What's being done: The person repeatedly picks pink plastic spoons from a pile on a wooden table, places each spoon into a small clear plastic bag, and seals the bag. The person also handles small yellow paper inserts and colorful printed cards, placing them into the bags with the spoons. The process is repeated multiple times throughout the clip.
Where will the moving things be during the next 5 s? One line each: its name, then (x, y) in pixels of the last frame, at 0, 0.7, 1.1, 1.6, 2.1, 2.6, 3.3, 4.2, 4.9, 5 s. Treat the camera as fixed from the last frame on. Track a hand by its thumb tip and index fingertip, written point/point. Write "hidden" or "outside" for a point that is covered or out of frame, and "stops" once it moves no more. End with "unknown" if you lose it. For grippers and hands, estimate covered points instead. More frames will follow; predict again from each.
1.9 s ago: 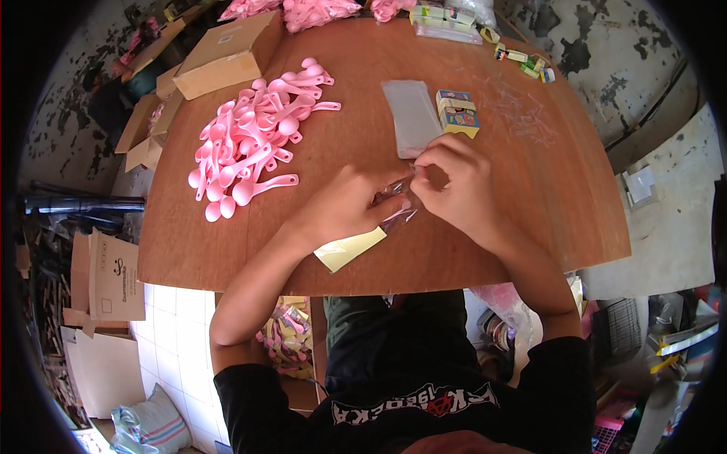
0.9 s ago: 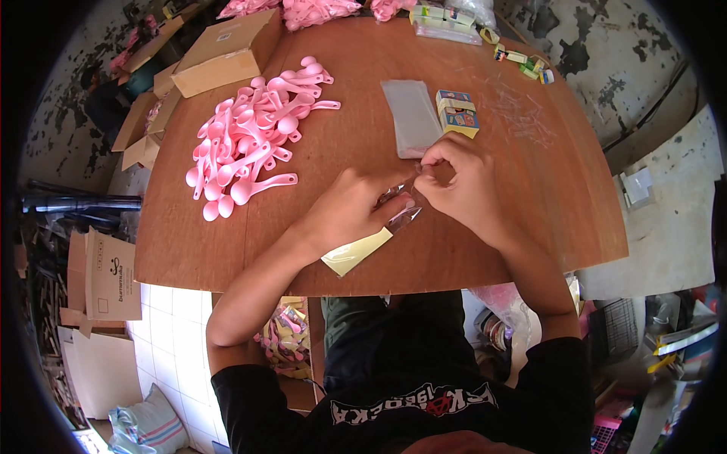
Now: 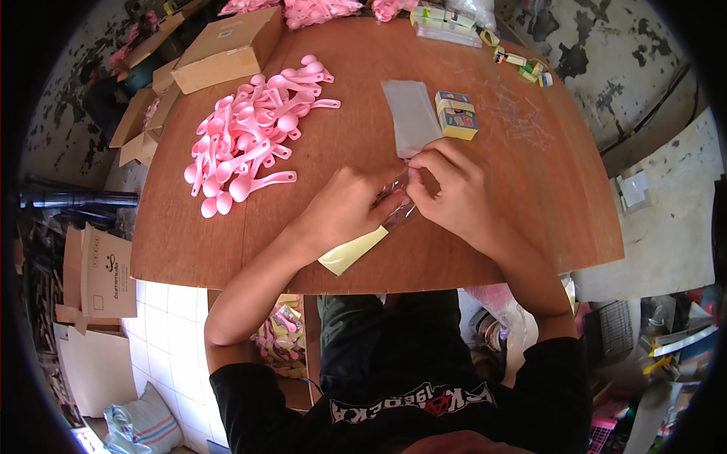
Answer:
clear bag with pink spoon and yellow card: (363, 238) (379, 210) (369, 182) (355, 173) (380, 143) (402, 175) (397, 193) (391, 197) (305, 350) hidden
left hand: (402, 201)/(405, 174) (397, 176)/(399, 143) (370, 136)/(372, 125) (356, 143)/(347, 117) (392, 167)/(371, 112) (394, 172)/(384, 136) (370, 160)/(379, 146) (373, 181)/(372, 158) (307, 364)/(316, 338) (339, 378)/(352, 348)
right hand: (417, 170)/(423, 167) (496, 121)/(490, 120) (524, 110)/(527, 98) (365, 119)/(359, 111) (389, 91)/(388, 91) (423, 149)/(419, 146) (423, 159)/(413, 150) (415, 184)/(409, 164) (407, 166)/(411, 147) (410, 167)/(415, 146)

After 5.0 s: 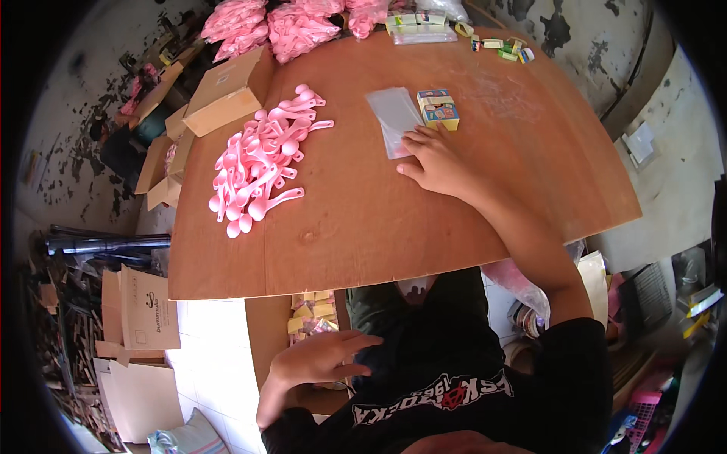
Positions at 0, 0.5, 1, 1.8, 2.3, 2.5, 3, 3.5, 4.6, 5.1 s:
small clear plastic bag: (395, 120) (373, 139) (365, 150) (357, 133) (359, 140) (374, 152) (373, 152) (377, 161) (383, 167) (380, 177)
yellow-backed printed card: hidden (435, 103) (430, 107) (433, 114) (412, 114) (399, 125) (393, 143) (398, 130) (389, 161) (378, 176)
left hand: (361, 368)/(372, 339) (371, 163)/(378, 136) (364, 154)/(364, 147) (353, 145)/(355, 140) (352, 150)/(355, 144) (362, 157)/(366, 152) (367, 161)/(369, 156) (367, 162)/(369, 157) (377, 165)/(379, 158) (379, 167)/(381, 160)
right hand: (404, 165)/(406, 145) (404, 173)/(391, 151) (429, 136)/(421, 113) (453, 102)/(453, 95) (445, 104)/(444, 96) (433, 113)/(434, 106) (421, 127)/(420, 121) (432, 119)/(431, 111) (407, 144)/(405, 137) (404, 159)/(396, 152)

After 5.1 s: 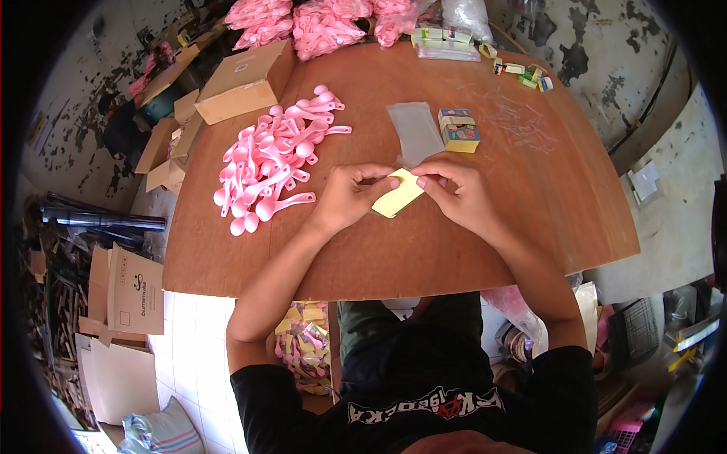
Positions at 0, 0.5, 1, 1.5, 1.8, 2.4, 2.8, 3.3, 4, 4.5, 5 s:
small clear plastic bag: (396, 193) (396, 195) (396, 196) (394, 198) (395, 199) (398, 202) (396, 202) (394, 196) (379, 175) (372, 158) (372, 157)
yellow-backed printed card: (398, 193) (396, 196) (396, 197) (394, 199) (395, 200) (395, 203) (395, 203) (393, 201) (377, 191) (370, 186) (369, 185)
pink plastic spoon: (282, 204) (282, 204) (282, 204) (282, 204) (282, 204) (282, 204) (282, 204) (282, 204) (282, 204) (282, 204) (329, 149)
left hand: (396, 183)/(398, 176) (398, 184)/(400, 179) (398, 184)/(400, 179) (398, 186)/(400, 181) (398, 186)/(399, 181) (400, 188)/(403, 181) (398, 187)/(401, 181) (397, 179)/(402, 167) (393, 168)/(385, 134) (381, 165)/(360, 124) (381, 165)/(358, 123)
right hand: (423, 179)/(416, 171) (421, 182)/(412, 172) (421, 183)/(412, 173) (420, 185)/(412, 175) (418, 187)/(410, 178) (419, 185)/(410, 176) (417, 186)/(409, 177) (419, 185)/(410, 173) (398, 163)/(388, 157) (328, 172)/(319, 163) (390, 134)/(383, 127)

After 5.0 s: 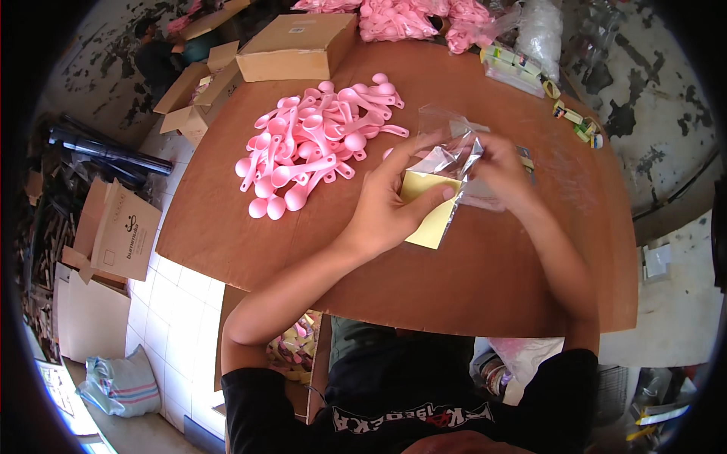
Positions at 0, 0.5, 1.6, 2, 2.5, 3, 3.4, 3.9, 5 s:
small clear plastic bag: (441, 182) (439, 195) (448, 205) (456, 216) (460, 224) (467, 231) (460, 226) (474, 188) (461, 229)
yellow-backed printed card: (428, 210) (428, 216) (441, 226) (442, 235) (446, 245) (451, 255) (441, 247) (469, 204) (457, 241)
pink plastic spoon: (390, 153) (529, 138) (478, 186) (462, 218) (464, 236) (483, 233) (476, 234) hidden (487, 208)
left hand: (447, 193)/(436, 138) (447, 201)/(440, 151) (444, 188)/(451, 165) (448, 192)/(461, 169) (443, 212)/(462, 188) (455, 208)/(479, 181) (456, 195)/(466, 161) (470, 219)/(442, 122) (451, 192)/(457, 176)
right hand: (457, 157)/(449, 145) (562, 120)/(545, 107) (482, 172)/(495, 160) (475, 187)/(484, 178) (487, 193)/(492, 191) (586, 167)/(575, 166) (568, 172)/(568, 158) (511, 166)/(509, 160) (498, 202)/(489, 191)

